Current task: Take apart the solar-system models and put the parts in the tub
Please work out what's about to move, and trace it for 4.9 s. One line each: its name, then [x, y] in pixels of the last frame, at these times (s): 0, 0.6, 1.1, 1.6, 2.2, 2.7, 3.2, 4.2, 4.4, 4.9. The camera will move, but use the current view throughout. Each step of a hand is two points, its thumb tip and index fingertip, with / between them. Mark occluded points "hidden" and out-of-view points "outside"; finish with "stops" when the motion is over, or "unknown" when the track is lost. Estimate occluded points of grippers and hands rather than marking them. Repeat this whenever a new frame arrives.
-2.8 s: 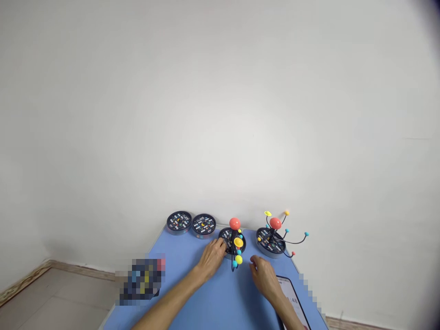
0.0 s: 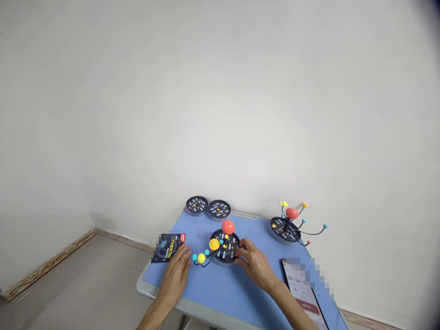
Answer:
solar-system model with black base and arms: [225, 246] [222, 242] [223, 242] [223, 245] [223, 244] [223, 245] [223, 244] [223, 242] [224, 240] [240, 235]
clear plastic tub: [225, 257] [221, 253] [223, 253] [222, 256] hidden hidden hidden [220, 255] [221, 255] [216, 253]
red sun half: [228, 225] [227, 222] [226, 222] [226, 223] [226, 224] [228, 224] [231, 225] [231, 219] [235, 218] [250, 214]
red sun half: [228, 230] [226, 227] [226, 227] [225, 229] [226, 229] [229, 230] [231, 230] [231, 225] [234, 223] [249, 220]
orange-yellow ringed planet: [214, 244] [204, 227] [206, 221] [205, 219] [205, 219] [208, 217] [209, 218] [210, 214] [215, 210] [228, 206]
small blue planet: [195, 258] [190, 223] hidden hidden hidden hidden hidden hidden hidden hidden
left hand: [188, 259]/[194, 254] [209, 267]/[206, 252] [224, 268]/[210, 240] [227, 264]/[209, 234] [225, 264]/[211, 232] [226, 269]/[213, 231] [227, 268]/[216, 231] [224, 266]/[216, 231] [224, 266]/[216, 232] [218, 273]/[207, 247]
right hand: [240, 257]/[235, 261] [228, 256]/[225, 254] [230, 256]/[228, 257] [232, 258]/[227, 262] [230, 257]/[228, 264] [220, 258]/[229, 233] [220, 256]/[226, 236] [222, 254]/[229, 231] [223, 250]/[230, 228] [234, 242]/[245, 226]

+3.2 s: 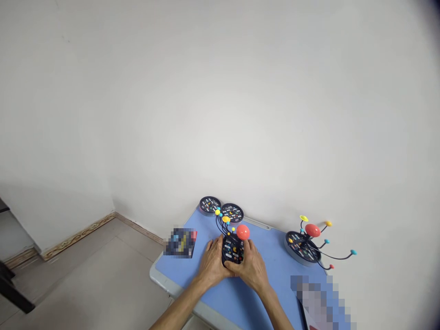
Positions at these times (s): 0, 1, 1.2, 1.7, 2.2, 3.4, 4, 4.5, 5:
solar-system model with black base and arms: [233, 248] [234, 246] [235, 244] [252, 242] [254, 253] [250, 257] [257, 265] stops
clear plastic tub: hidden [230, 259] [230, 258] [225, 256] [217, 258] [212, 240] stops
red sun half: [243, 230] [244, 224] [248, 223] [264, 222] [264, 234] [262, 241] stops
red sun half: [243, 236] [243, 230] [247, 229] [264, 228] [263, 240] [261, 246] stops
orange-yellow ringed planet: [226, 219] [228, 216] [233, 212] [248, 211] [249, 223] [254, 225] [258, 227] stops
left hand: [235, 274]/[227, 234] [233, 270]/[228, 234] [232, 271]/[227, 234] [225, 277]/[216, 247] [215, 278]/[206, 255] [206, 252]/[205, 233] [251, 257]/[249, 252] [254, 251]/[257, 255] [256, 251]/[258, 258]
right hand: [229, 260]/[237, 241] [232, 258]/[240, 236] [233, 254]/[242, 234] [246, 248]/[258, 234] [248, 259]/[261, 249] [244, 265]/[262, 257] [256, 240]/[265, 240] [256, 242]/[263, 248] [262, 247]/[260, 247]

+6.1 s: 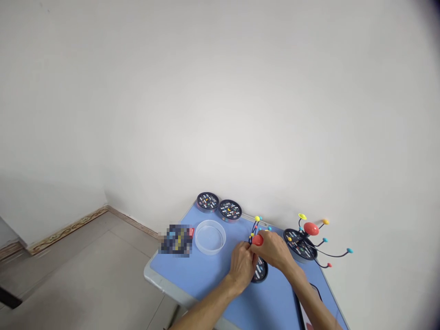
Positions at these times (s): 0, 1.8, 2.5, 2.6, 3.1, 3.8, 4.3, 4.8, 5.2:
solar-system model with black base and arms: [258, 266] [257, 264] [257, 264] [257, 264] [257, 263] [251, 260] stops
red sun half: [258, 239] [258, 238] [259, 239] [258, 239] [264, 228] [248, 236] [228, 234] [215, 235] [213, 235]
red sun half: [257, 243] [258, 241] [258, 243] [257, 242] [262, 232] [245, 241] [204, 232] [203, 225] [205, 227]
left hand: [253, 250]/[256, 255] [256, 247]/[258, 251] [257, 248]/[257, 253] [257, 247]/[257, 251] [256, 248]/[255, 253] [245, 248]/[235, 228] [205, 239]/[205, 223] [202, 230]/[209, 218] [201, 232]/[209, 224]
right hand: [258, 244]/[260, 246] [255, 241]/[261, 248] [256, 242]/[260, 243] [255, 241]/[261, 244] [258, 230]/[259, 232] [239, 234]/[244, 242] [223, 223]/[222, 232] [213, 241]/[212, 234] [211, 240]/[213, 232]

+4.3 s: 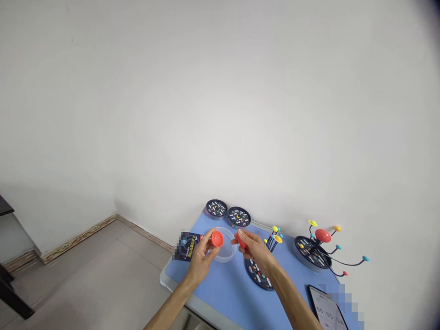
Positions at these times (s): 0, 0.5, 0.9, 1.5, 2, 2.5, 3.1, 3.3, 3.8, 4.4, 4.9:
solar-system model with black base and arms: [261, 270] [261, 270] [261, 270] [261, 270] [269, 269] [264, 268] [256, 265] [250, 262] [249, 264] [248, 264] [245, 262]
red sun half: [241, 241] [226, 242] [224, 243] [227, 241] stops
orange-yellow ringed planet: [278, 239] [278, 239] [278, 239] [278, 239] [278, 239] [278, 239] [275, 247] [276, 250] [280, 261] [280, 263] [284, 253]
left hand: [219, 246]/[216, 230] [214, 238]/[219, 226] [212, 240]/[219, 232] [219, 238]/[224, 233] [263, 263]/[265, 260] [257, 257]/[262, 262] [257, 263]/[258, 257] [268, 268]/[273, 260] [276, 265]/[284, 273] [275, 266]/[282, 278] [275, 266]/[280, 274]
right hand: [235, 229]/[234, 239] [225, 249]/[223, 241] [223, 247]/[224, 239] [250, 268]/[245, 272] [279, 255]/[275, 261] [269, 258]/[263, 259] [274, 247]/[273, 246] [274, 251]/[278, 254] [278, 262]/[278, 260] [279, 266]/[273, 260] [286, 254]/[272, 251]

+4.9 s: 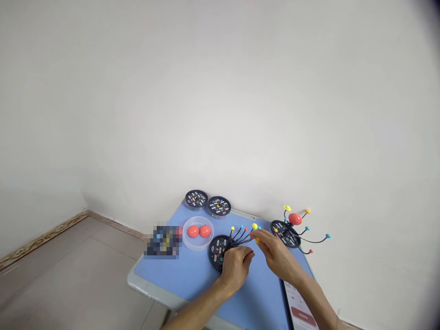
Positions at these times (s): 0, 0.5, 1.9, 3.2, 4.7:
solar-system model with black base and arms: [222, 251] [220, 249] [232, 256] [224, 252] [222, 253]
orange-yellow ringed planet: [258, 240] [235, 230] [201, 239] stops
left hand: [250, 252]/[255, 259] [245, 259]/[248, 250] [229, 244]/[231, 242] [257, 255]/[261, 246] [257, 254]/[260, 264]
right hand: [260, 241]/[247, 239] [233, 231]/[229, 229] [269, 223]/[262, 229] [264, 248]/[264, 255] [267, 255]/[265, 261]

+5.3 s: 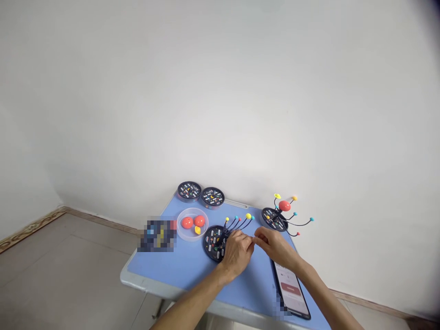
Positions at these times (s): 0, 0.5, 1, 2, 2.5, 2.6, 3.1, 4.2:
small blue planet: [254, 239] hidden hidden [208, 212] [181, 228] [181, 228] hidden hidden
small blue planet: [253, 217] [253, 217] [253, 217] [253, 217] [252, 217] [252, 217] [259, 234] [262, 254]
left hand: [250, 240]/[252, 248] [249, 241]/[254, 245] [248, 244]/[251, 243] [248, 240]/[252, 242] [227, 236]/[234, 227] [225, 243]/[233, 234] [260, 278]/[267, 260] [259, 256]/[262, 265]
right hand: [256, 237]/[256, 242] [260, 228]/[256, 229] [218, 223]/[218, 227] [210, 213]/[208, 217] [256, 219]/[251, 215] [255, 220]/[250, 218] [260, 231]/[261, 237] [261, 250]/[262, 259]

